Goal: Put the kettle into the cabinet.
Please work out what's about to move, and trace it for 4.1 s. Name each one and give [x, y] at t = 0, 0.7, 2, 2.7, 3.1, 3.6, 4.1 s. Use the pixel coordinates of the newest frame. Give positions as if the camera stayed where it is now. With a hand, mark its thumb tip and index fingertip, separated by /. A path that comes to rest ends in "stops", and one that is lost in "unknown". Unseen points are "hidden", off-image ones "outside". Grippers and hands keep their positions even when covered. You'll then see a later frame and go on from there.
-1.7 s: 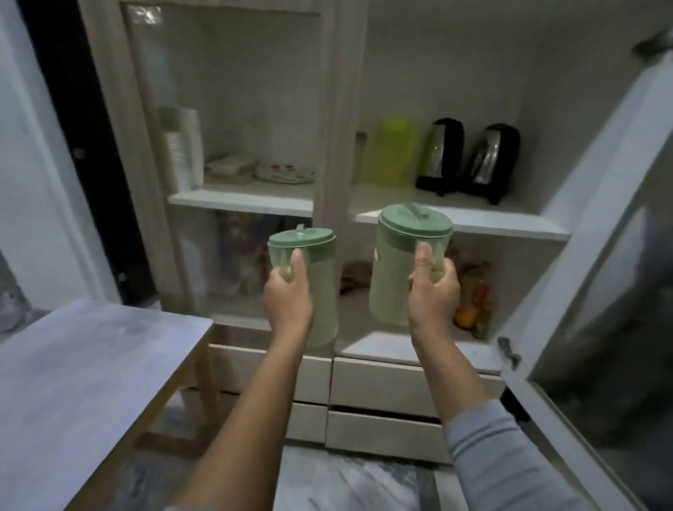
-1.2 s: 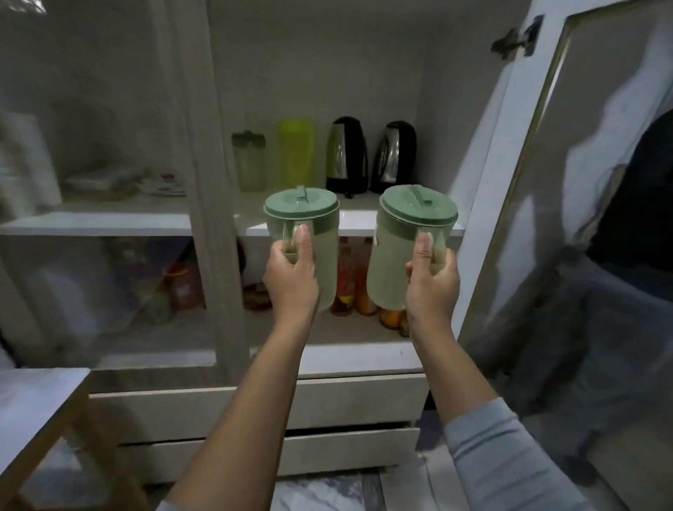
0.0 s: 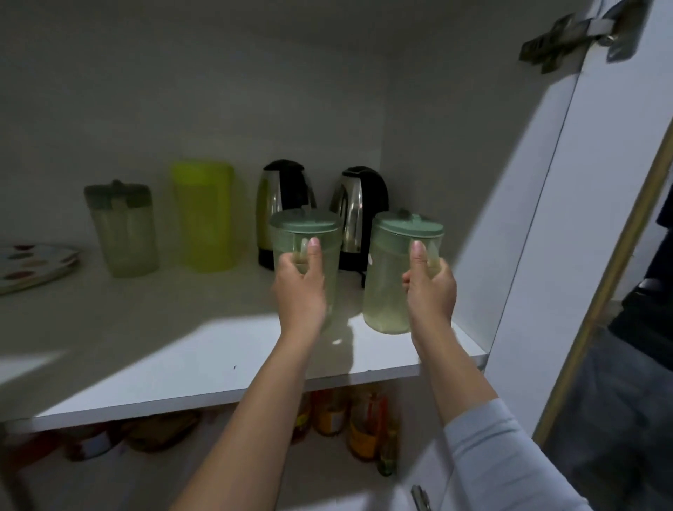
right hand: [418, 238]/[423, 247] [388, 251]/[418, 251] outside/[137, 484] unknown

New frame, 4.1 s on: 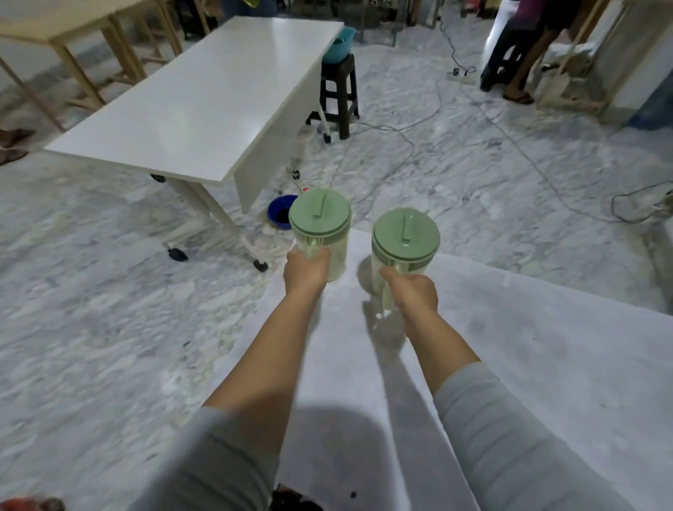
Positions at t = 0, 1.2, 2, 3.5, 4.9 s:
green lidded plastic pitcher: [321, 234] [555, 373] hidden hidden hidden
green lidded plastic pitcher: [403, 256] outside hidden hidden hidden
left hand: [323, 247]/[306, 249] [615, 315]/[582, 346] unknown
right hand: [382, 266]/[388, 280] outside unknown

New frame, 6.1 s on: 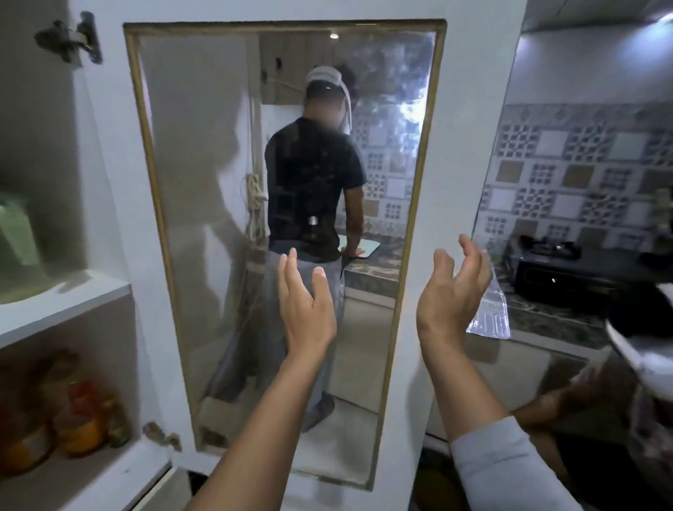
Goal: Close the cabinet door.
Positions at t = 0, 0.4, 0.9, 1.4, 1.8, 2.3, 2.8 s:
glass-paneled cabinet door: [289, 253] [300, 245] [315, 269] [286, 318] [124, 437] outside outside
left hand: [315, 268]/[290, 245] [381, 261]/[345, 239] [384, 272]/[346, 248] [360, 380]/[321, 338] outside unknown
right hand: [443, 249]/[458, 232] [471, 243]/[460, 234] [487, 253]/[461, 288] [470, 325]/[414, 330] unknown

